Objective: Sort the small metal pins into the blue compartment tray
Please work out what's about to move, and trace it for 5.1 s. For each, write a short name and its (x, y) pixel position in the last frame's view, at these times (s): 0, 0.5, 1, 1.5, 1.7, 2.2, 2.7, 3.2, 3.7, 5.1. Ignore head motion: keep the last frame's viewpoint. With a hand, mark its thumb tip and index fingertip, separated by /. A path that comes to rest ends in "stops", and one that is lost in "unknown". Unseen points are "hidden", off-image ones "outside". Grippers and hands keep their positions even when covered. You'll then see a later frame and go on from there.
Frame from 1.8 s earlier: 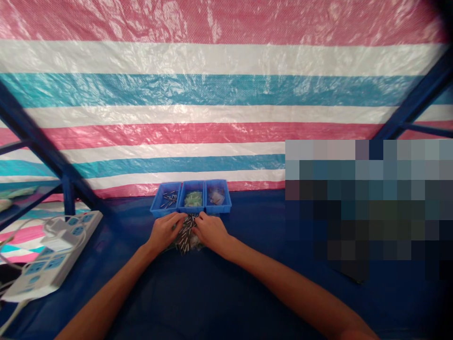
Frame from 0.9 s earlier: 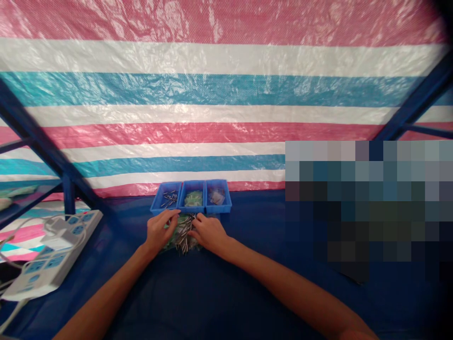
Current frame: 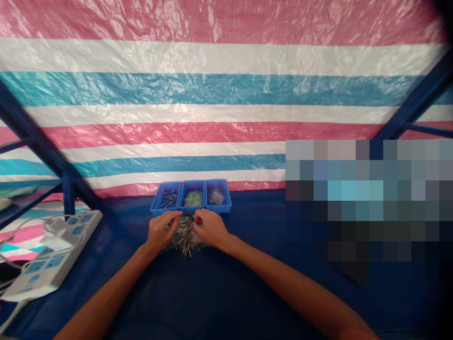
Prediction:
right hand: (196, 224)/(196, 224) (199, 212)/(197, 215) (200, 212)/(197, 215) (198, 213)/(195, 214) (197, 215)/(194, 213) (195, 217)/(194, 219) stops

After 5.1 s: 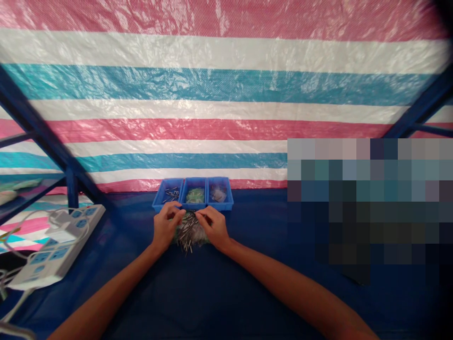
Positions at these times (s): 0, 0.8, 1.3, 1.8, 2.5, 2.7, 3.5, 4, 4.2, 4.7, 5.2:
left hand: (183, 212)/(181, 208) (185, 212)/(186, 213) (185, 213)/(186, 217) (187, 217)/(187, 212) (186, 215)/(186, 211) (185, 215)/(185, 211) (185, 216)/(186, 214) (186, 219)/(190, 214) (186, 221)/(191, 215) (186, 216)/(188, 214) (183, 215)/(185, 211)

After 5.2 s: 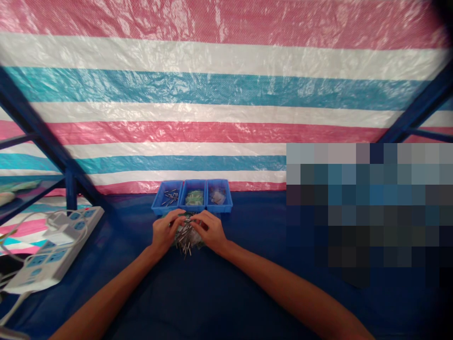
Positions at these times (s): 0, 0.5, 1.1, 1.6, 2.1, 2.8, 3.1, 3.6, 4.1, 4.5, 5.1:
left hand: (182, 217)/(185, 213) (186, 218)/(187, 213) (169, 202)/(170, 200) (175, 209)/(177, 206) (178, 212)/(180, 209) (179, 213)/(182, 211) stops
right hand: (192, 224)/(190, 221) (198, 217)/(196, 219) (197, 219)/(193, 219) (188, 266)/(196, 255) (194, 259)/(194, 257) (199, 248)/(199, 246) (202, 240)/(201, 235) (197, 245)/(192, 234) (196, 240)/(195, 237) (195, 235)/(193, 235) (197, 228)/(194, 227)

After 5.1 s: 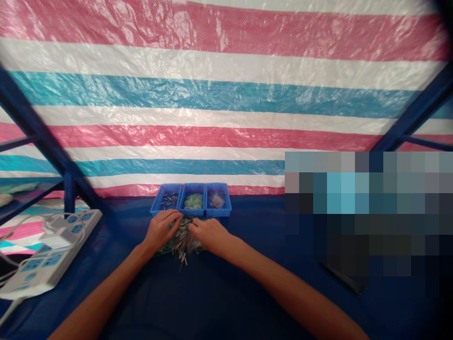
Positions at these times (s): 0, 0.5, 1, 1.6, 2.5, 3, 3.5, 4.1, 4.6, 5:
right hand: (196, 233)/(193, 231) (196, 218)/(196, 218) (200, 212)/(199, 215) (198, 219)/(195, 223) (193, 225)/(192, 225) (194, 226)/(193, 227) (192, 225)/(192, 226) (194, 226)/(194, 228) (198, 223)/(193, 221) (195, 225)/(192, 224)

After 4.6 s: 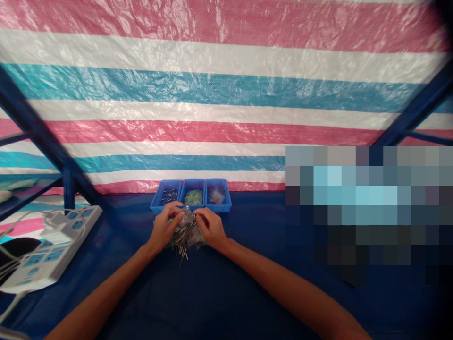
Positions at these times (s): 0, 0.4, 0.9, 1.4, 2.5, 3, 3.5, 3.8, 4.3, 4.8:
left hand: (183, 214)/(182, 205) (181, 212)/(183, 208) (187, 219)/(189, 220) (187, 218)/(187, 217) (173, 210)/(176, 206) (174, 211)/(177, 208) stops
right hand: (198, 218)/(193, 216) (195, 220)/(192, 219) (194, 220)/(193, 221) (195, 219)/(193, 217) (178, 276)/(192, 261) (191, 257)/(193, 256) (190, 250)/(193, 250) (178, 267)/(190, 260) (176, 259)/(191, 254) (186, 252)/(193, 250)

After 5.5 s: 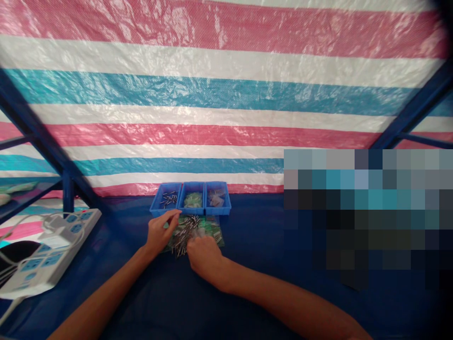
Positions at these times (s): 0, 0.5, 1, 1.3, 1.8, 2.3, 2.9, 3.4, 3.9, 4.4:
small metal pin: hidden hidden hidden hidden hidden (190, 216) (190, 212) (181, 206) stops
small metal pin: hidden hidden hidden (192, 257) (171, 281) (171, 281) (171, 281) hidden hidden hidden
right hand: (191, 256)/(192, 252) (190, 259)/(192, 254) (190, 256)/(193, 254) (194, 237)/(197, 235) (197, 229)/(199, 229) (196, 218)/(194, 222) (199, 213)/(199, 215) (186, 270)/(190, 264) (178, 277)/(177, 267) (186, 260)/(179, 255)

